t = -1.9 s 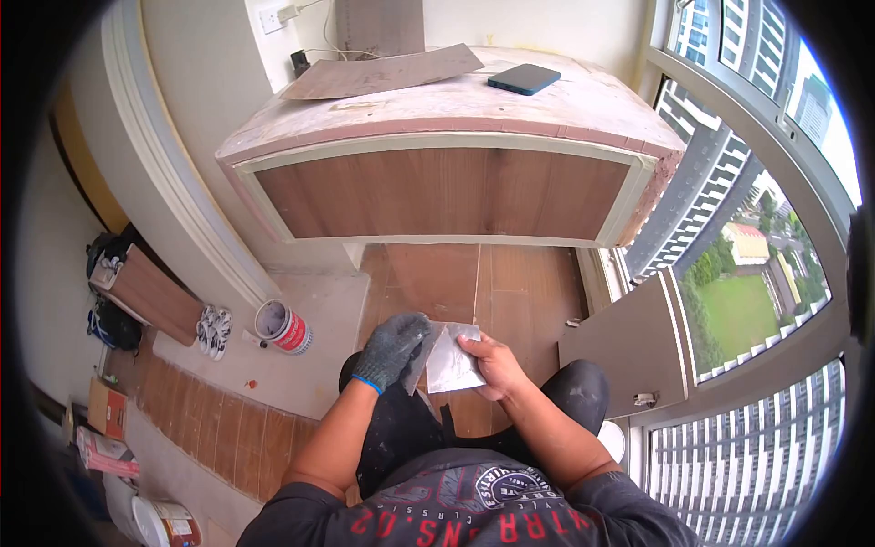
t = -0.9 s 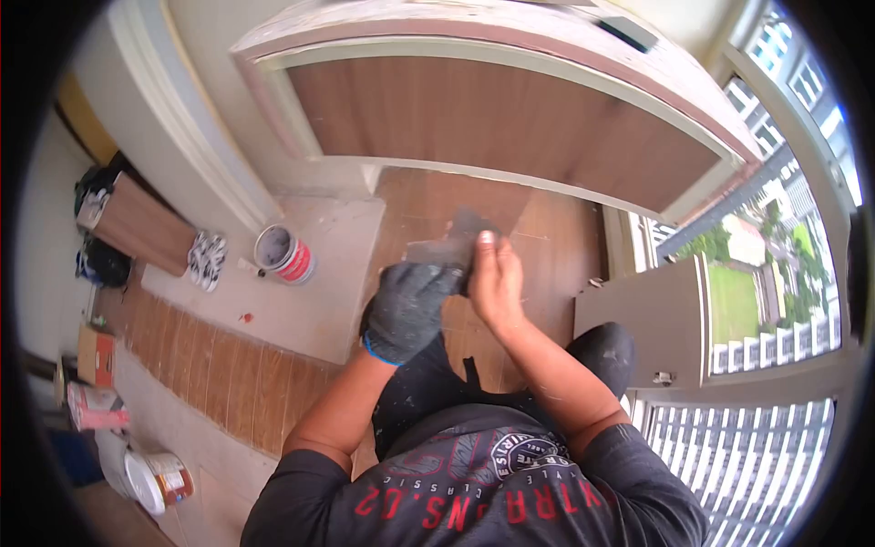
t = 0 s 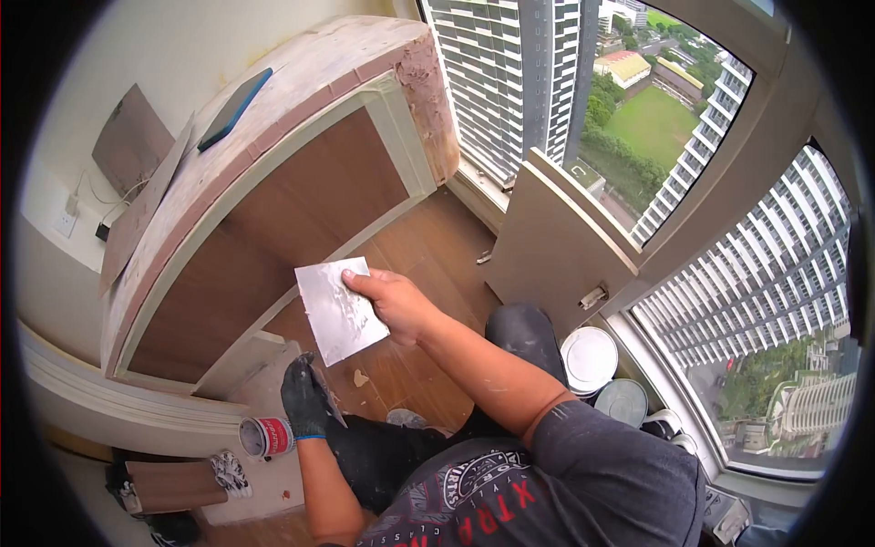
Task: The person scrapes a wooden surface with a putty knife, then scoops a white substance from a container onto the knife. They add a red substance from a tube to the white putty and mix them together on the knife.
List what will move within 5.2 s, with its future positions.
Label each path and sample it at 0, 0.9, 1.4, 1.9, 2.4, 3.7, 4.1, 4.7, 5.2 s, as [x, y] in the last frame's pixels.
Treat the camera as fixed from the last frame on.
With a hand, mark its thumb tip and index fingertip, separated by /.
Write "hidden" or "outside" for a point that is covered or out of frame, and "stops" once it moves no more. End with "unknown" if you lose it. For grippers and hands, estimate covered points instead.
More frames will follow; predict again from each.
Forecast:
flat metal putty scraper: [325, 391] [451, 9] [365, 111] [392, 129] [435, 174] [372, 208] [415, 106] [419, 92] [420, 105]
flat metal putty scraper: [340, 309] [489, 226] [474, 231] [466, 236] [483, 223] [421, 285] [437, 269] [452, 263] [449, 260]
left hand: [305, 366]/[310, 359] [422, 12]/outside [361, 105]/[349, 98] [388, 127]/[370, 117] [426, 169]/[411, 158] [372, 233]/[364, 205] [421, 123]/[391, 95] [442, 115]/[407, 85] [428, 122]/[395, 88]
right hand: [346, 273]/[325, 288] [501, 211]/[482, 211] [490, 214]/[475, 213] [479, 223]/[463, 221] [500, 211]/[487, 210] [428, 260]/[417, 267] [448, 245]/[436, 251] [465, 238]/[449, 243] [466, 239]/[449, 243]

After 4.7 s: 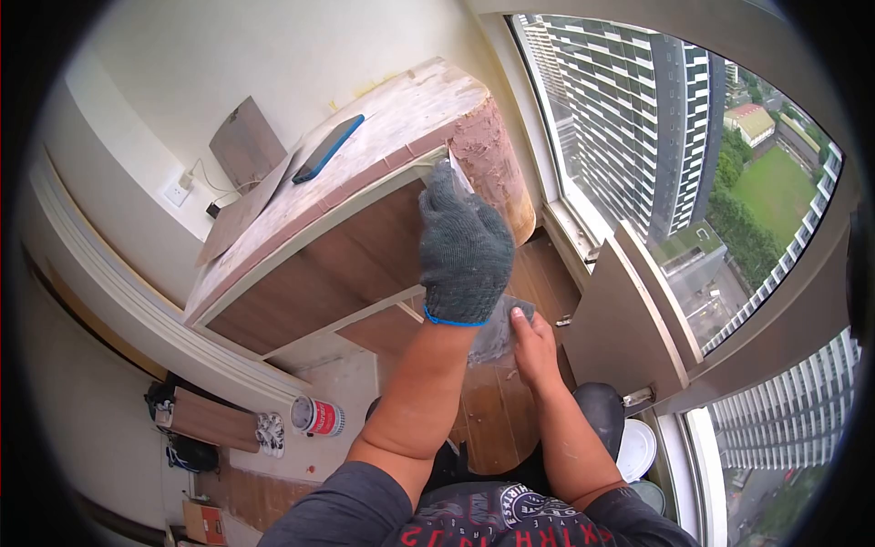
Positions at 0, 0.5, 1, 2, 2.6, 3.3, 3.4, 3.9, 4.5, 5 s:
flat metal putty scraper: [458, 175] [460, 187] [459, 180] [445, 171] [443, 183] [451, 202] [436, 208] [415, 186] [446, 326] [269, 247]
flat metal putty scraper: [498, 331] [497, 327] [497, 327] [507, 325] [508, 326] [509, 325] [508, 326] [494, 342] [484, 335] [441, 334]
left hand: [479, 200]/[448, 168] [468, 205]/[437, 169] [475, 200]/[442, 161] [458, 208]/[454, 184] [456, 222]/[450, 205] [449, 239]/[439, 220] [425, 226]/[419, 208] [387, 190]/[384, 179] [443, 357]/[448, 338] [253, 269]/[258, 252]
right hand: [515, 311]/[502, 311] [516, 311]/[503, 311] [517, 310]/[503, 310] [525, 308]/[511, 309] [526, 308]/[511, 309] [527, 306]/[512, 307] [528, 307]/[512, 308] [503, 322]/[506, 326] [500, 319]/[488, 317] [457, 315]/[448, 316]

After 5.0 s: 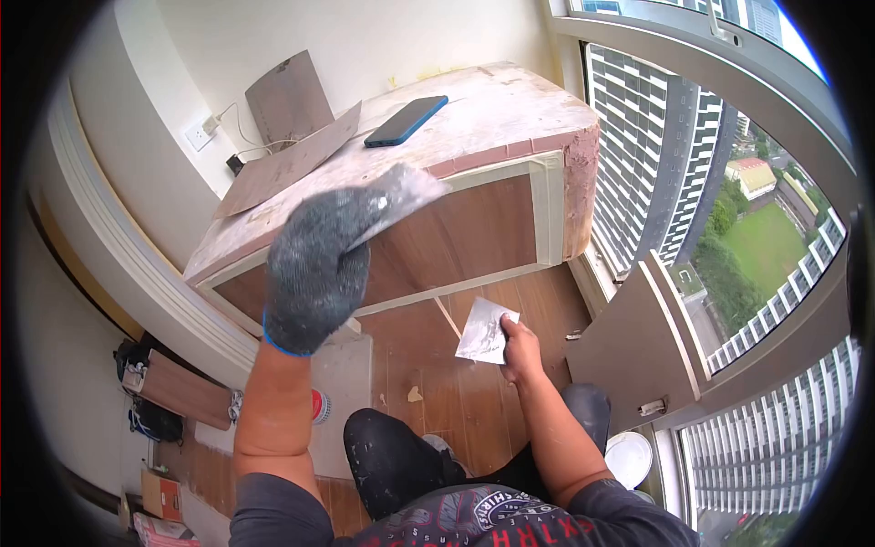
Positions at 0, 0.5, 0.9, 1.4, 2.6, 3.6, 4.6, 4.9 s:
flat metal putty scraper: [394, 202] [525, 121] [464, 341] [458, 360] [493, 379] [395, 356] [408, 360] [420, 345]
flat metal putty scraper: [485, 331] [495, 326] [506, 325] [473, 344] [489, 338] [443, 365] [469, 353] [455, 366]
left hand: [361, 225]/[381, 205] [492, 119]/[512, 109] [443, 360]/[459, 339] [449, 383]/[459, 362] [480, 405]/[496, 388] [370, 343]/[374, 331] [394, 351]/[383, 339] [408, 347]/[395, 331]
right hand: [505, 314]/[493, 315] [513, 308]/[501, 309] [531, 312]/[515, 314] [488, 329]/[482, 348] [491, 340]/[476, 352] [450, 350]/[439, 360] [478, 332]/[465, 349] [463, 346]/[441, 353]

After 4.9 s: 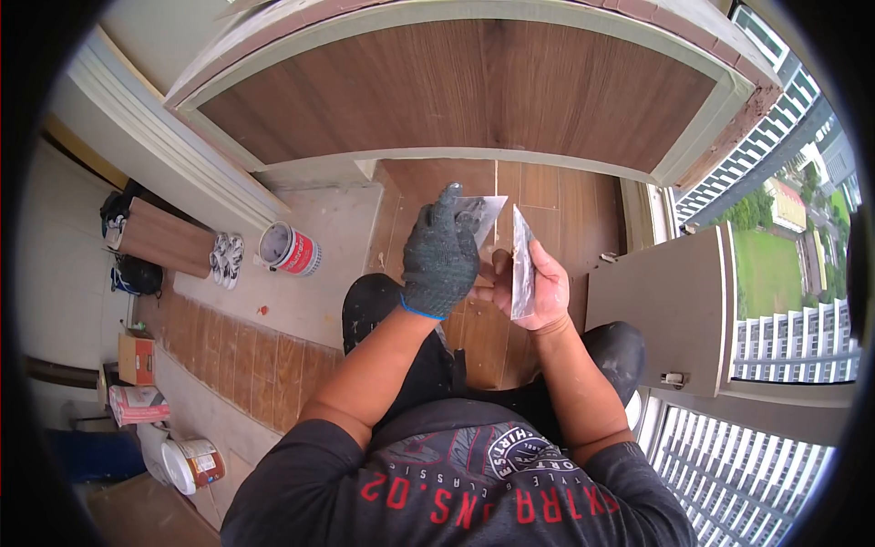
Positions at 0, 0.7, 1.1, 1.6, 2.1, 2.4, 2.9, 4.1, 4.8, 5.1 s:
flat metal putty scraper: [477, 219] [441, 221] [457, 262] [471, 244] [449, 201] [538, 294] [424, 209] [468, 273] [388, 254] [342, 270]
flat metal putty scraper: [521, 263] [511, 244] [525, 241] [507, 252] [517, 254] [537, 241] [556, 263] [552, 279] [487, 267] [375, 286]
left hand: [462, 218]/[447, 191] [435, 236]/[436, 217] [451, 284]/[468, 260] [452, 264]/[484, 240] [444, 231]/[457, 206] [509, 317]/[537, 302] [404, 215]/[407, 186] [449, 270]/[456, 254] [369, 235]/[374, 230] [326, 245]/[331, 229]
right hand: [536, 239]/[510, 241] [535, 233]/[515, 227] [549, 229]/[529, 228] [536, 236]/[516, 261] [552, 223]/[515, 236] [530, 246]/[515, 248] [538, 246]/[532, 271] [554, 232]/[532, 276] [485, 243]/[465, 263] [382, 256]/[366, 262]

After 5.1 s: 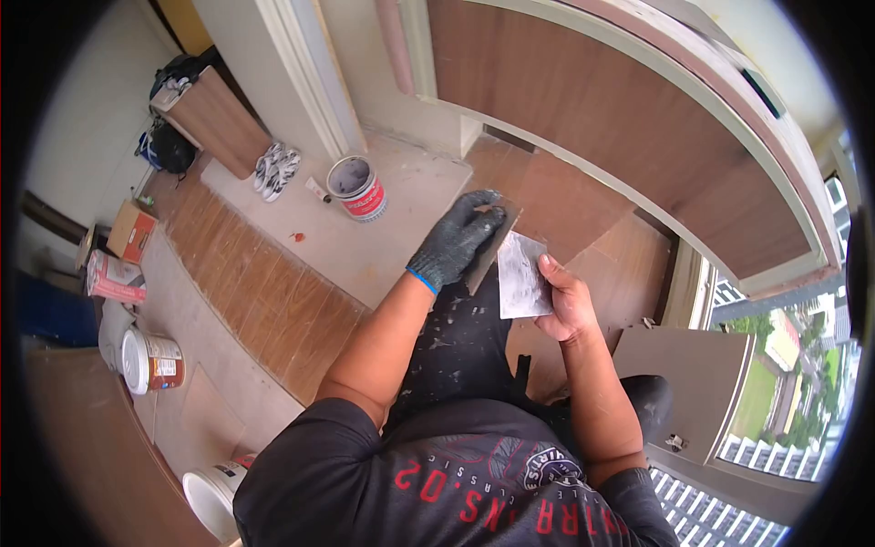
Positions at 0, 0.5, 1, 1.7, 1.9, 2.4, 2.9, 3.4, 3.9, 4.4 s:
flat metal putty scraper: [491, 245] [374, 279] [362, 289] [334, 260] [325, 297] [360, 243] [372, 248] [392, 226] [377, 233] [381, 224]
flat metal putty scraper: [524, 276] [452, 238] [425, 232] [409, 295] [425, 281] [352, 268] [377, 240] [376, 231] [399, 222] [450, 223]
left hand: [490, 215]/[493, 200] [369, 269]/[359, 249] [358, 309]/[366, 291] [323, 259]/[329, 249] [317, 294]/[314, 289] [359, 265]/[355, 242] [390, 261]/[378, 230] [403, 260]/[396, 233] [390, 251]/[381, 222] [383, 232]/[379, 207]
right hand: [548, 253]/[520, 249] [470, 220]/[462, 215] [442, 219]/[443, 211] [412, 279]/[406, 275] [427, 267]/[421, 265] [370, 285]/[355, 258] [388, 255]/[385, 233] [388, 253]/[385, 231] [405, 234]/[408, 217] [479, 195]/[460, 210]

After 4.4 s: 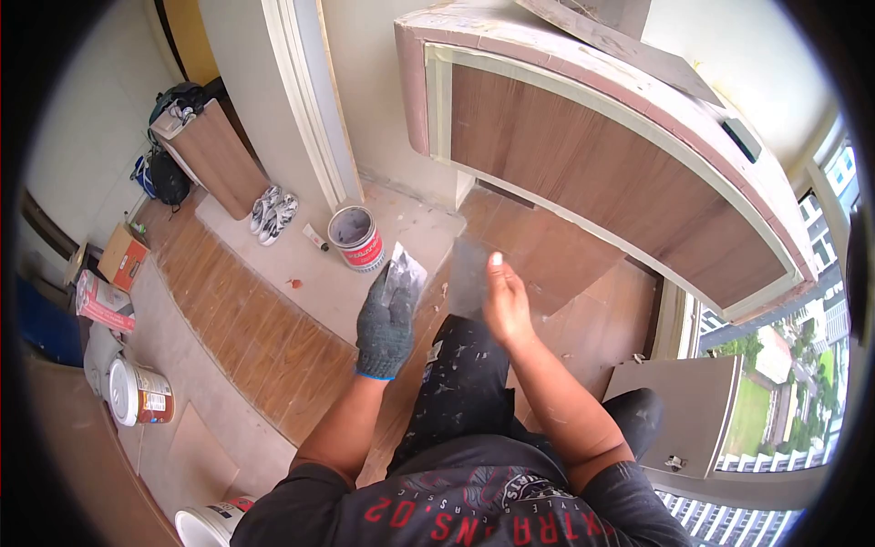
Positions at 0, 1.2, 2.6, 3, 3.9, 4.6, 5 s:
flat metal putty scraper: [403, 279] [539, 308] [450, 302] [385, 288] [605, 275] [343, 323] [353, 256]
flat metal putty scraper: [469, 279] [536, 265] [498, 285] [529, 335] [629, 327] [441, 321] [374, 301]
left hand: [407, 287]/[400, 263] [524, 344]/[549, 314] [424, 323]/[440, 307] [367, 288]/[371, 274] [589, 308]/[582, 288] [335, 301]/[337, 308] [341, 239]/[349, 256]
right hand: [497, 254]/[476, 267] [531, 266]/[509, 278] [520, 268]/[519, 279] [550, 310]/[522, 311] [653, 312]/[624, 305] [456, 304]/[443, 305] [384, 292]/[385, 299]

